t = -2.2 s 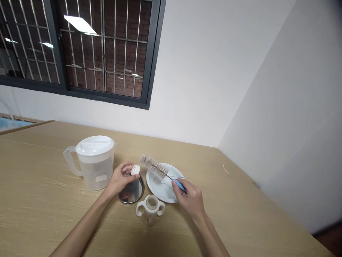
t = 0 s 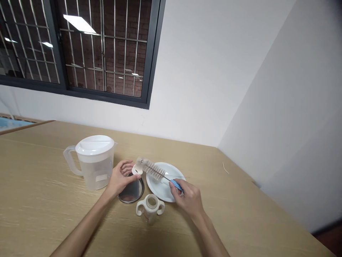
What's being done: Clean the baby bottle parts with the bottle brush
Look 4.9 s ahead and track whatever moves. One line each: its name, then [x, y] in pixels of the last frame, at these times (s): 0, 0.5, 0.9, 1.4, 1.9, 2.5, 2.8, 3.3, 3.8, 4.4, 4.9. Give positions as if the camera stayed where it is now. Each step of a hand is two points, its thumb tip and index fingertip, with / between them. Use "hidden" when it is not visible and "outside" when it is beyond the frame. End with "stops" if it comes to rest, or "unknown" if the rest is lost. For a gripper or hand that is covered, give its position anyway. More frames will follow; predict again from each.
left hand: [140, 176]/[133, 162] [140, 174]/[131, 162] [139, 174]/[130, 162] [138, 172]/[131, 163] [136, 170]/[132, 164] stops

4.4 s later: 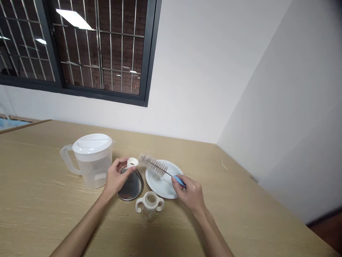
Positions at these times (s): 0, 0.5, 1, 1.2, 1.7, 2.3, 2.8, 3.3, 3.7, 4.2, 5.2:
left hand: [134, 167]/[129, 160] [134, 167]/[129, 159] [130, 163]/[130, 158] [130, 162]/[131, 158] [134, 169]/[132, 160] [135, 170]/[133, 159] [137, 174]/[134, 160] [137, 172]/[135, 161] stops

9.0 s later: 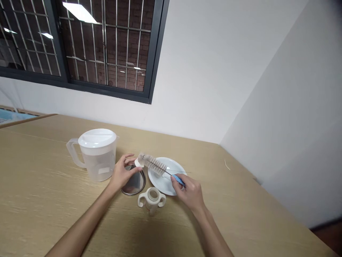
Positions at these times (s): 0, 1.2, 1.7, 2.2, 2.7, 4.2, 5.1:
white bottle cap ring: [138, 163] [138, 162] [136, 163] [138, 161] [138, 160] [135, 157] [136, 158]
left hand: [141, 167]/[134, 155] [140, 167]/[136, 159] [140, 167]/[138, 157] [140, 168]/[137, 157] [140, 166]/[136, 156] [135, 161]/[134, 157] [136, 161]/[133, 157]

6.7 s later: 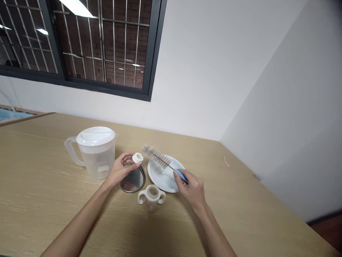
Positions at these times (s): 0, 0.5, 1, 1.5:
left hand: [139, 164]/[135, 155] [139, 165]/[135, 155] [137, 160]/[134, 154] [132, 155]/[138, 158]

